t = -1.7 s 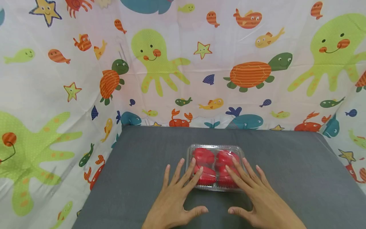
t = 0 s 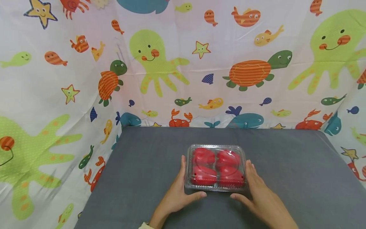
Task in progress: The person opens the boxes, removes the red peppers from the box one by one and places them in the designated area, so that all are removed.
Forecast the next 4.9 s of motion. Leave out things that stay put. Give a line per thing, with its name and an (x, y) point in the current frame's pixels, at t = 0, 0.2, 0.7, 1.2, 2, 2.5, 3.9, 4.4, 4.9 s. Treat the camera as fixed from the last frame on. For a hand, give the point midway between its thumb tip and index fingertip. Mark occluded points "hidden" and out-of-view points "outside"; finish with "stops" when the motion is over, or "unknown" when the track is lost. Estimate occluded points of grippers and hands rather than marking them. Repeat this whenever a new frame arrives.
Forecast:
right hand: (238, 178) (238, 177) (240, 176) (239, 176) (237, 178) (237, 180) (242, 177) (244, 170) (246, 163)

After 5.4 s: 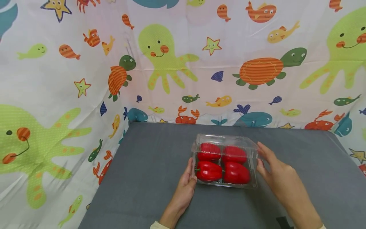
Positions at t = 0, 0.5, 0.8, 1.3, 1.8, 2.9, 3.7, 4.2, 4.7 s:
clear plastic clamshell box: (224, 163) (225, 162) (225, 161) (225, 159) (225, 158) (224, 154) stops
right hand: (257, 155) (258, 149) (258, 145) (257, 141) (258, 136) (255, 130) (253, 129) (252, 130) (250, 131)

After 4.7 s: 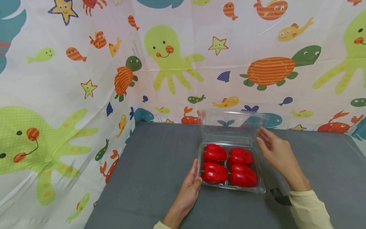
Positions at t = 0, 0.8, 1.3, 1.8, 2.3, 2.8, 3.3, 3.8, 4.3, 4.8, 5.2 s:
right hand: (258, 133) (256, 133) (254, 134) (253, 134) (252, 135) (251, 136) (251, 138) (253, 140) (248, 150) (242, 171) (240, 176)

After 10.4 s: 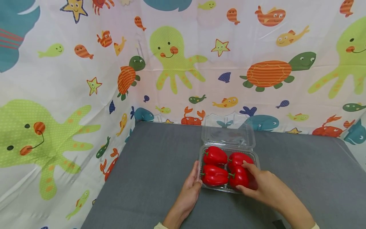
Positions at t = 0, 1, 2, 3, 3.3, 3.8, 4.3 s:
red bell pepper: (244, 178) (244, 177) (251, 169) (262, 161) (263, 161) (267, 159) (271, 157)
right hand: (240, 178) (242, 177) (248, 168) (258, 162) (259, 161) (264, 159) (268, 158)

